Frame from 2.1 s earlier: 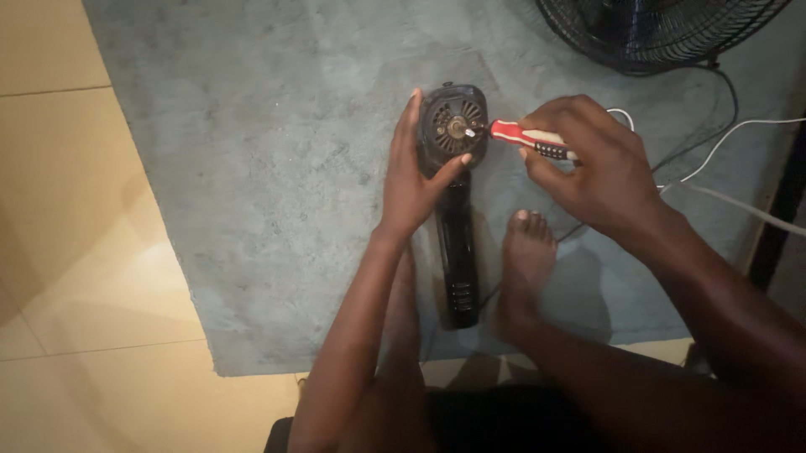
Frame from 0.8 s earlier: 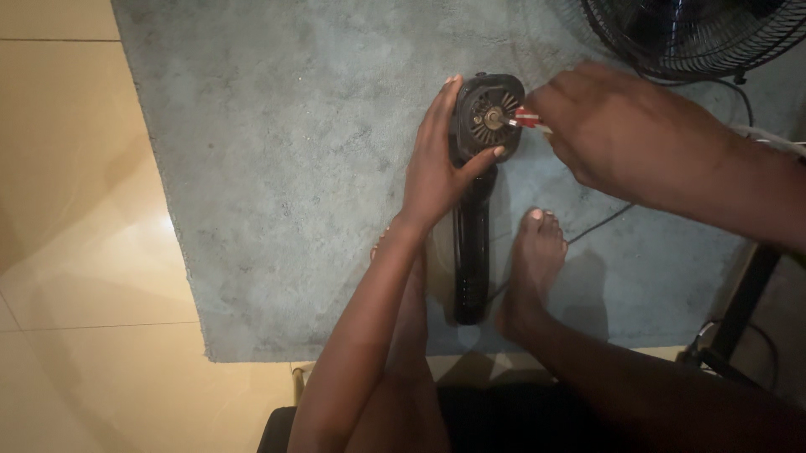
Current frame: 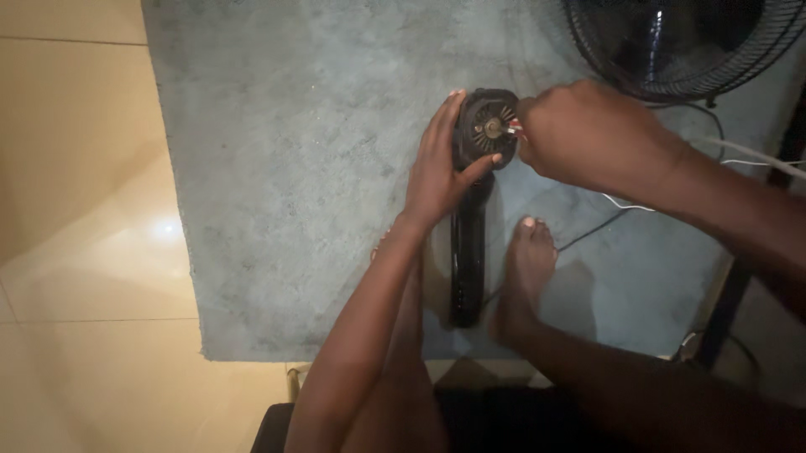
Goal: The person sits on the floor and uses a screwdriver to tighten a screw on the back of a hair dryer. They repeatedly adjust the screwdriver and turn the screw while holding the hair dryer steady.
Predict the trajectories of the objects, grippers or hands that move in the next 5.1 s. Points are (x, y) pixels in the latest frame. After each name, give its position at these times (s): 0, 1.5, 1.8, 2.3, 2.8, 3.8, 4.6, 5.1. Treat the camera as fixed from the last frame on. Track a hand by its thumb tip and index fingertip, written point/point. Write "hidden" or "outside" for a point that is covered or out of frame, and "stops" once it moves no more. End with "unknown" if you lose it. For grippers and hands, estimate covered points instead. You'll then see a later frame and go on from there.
red and white screwdriver: (516, 127) (501, 132) (497, 131) (478, 135) (482, 144) (501, 138) (511, 120) (483, 137)
left hand: (497, 160)/(459, 89) (494, 161)/(455, 91) (496, 160)/(454, 91) (502, 163)/(460, 83) (507, 175)/(500, 92) (504, 167)/(494, 88) (504, 168)/(495, 81) (499, 138)/(503, 111)
right hand: (531, 141)/(547, 132) (511, 160)/(504, 122) (507, 155)/(500, 121) (509, 162)/(500, 135) (508, 169)/(509, 125) (496, 151)/(493, 121) (495, 137)/(527, 89) (484, 159)/(506, 122)

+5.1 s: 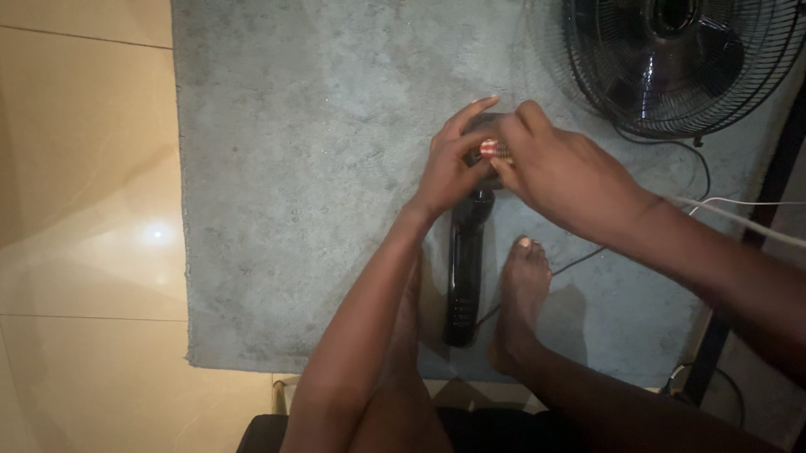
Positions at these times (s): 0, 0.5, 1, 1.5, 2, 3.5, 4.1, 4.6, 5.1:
right hand: (494, 168)/(515, 138) (492, 174)/(520, 140) (497, 167)/(512, 133) (504, 161)/(548, 141) (492, 172)/(517, 130) (492, 165)/(513, 122) (492, 167)/(519, 126) (491, 174)/(504, 121) (492, 167)/(527, 130)

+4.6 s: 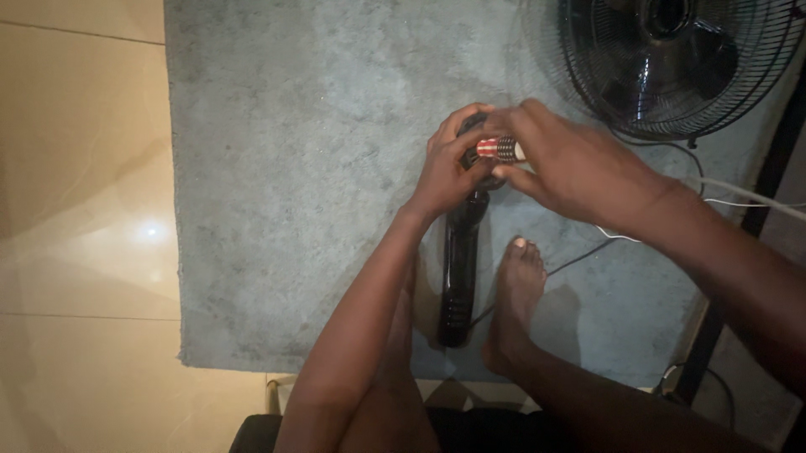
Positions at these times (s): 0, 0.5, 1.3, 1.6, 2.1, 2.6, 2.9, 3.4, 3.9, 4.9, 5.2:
right hand: (486, 176)/(498, 123) (487, 169)/(522, 132) (485, 167)/(522, 137) (479, 169)/(515, 139) (488, 175)/(500, 119) (500, 160)/(546, 141) (498, 160)/(544, 145) (488, 172)/(529, 142) (484, 178)/(496, 108) (495, 185)/(504, 140) (492, 183)/(504, 145)

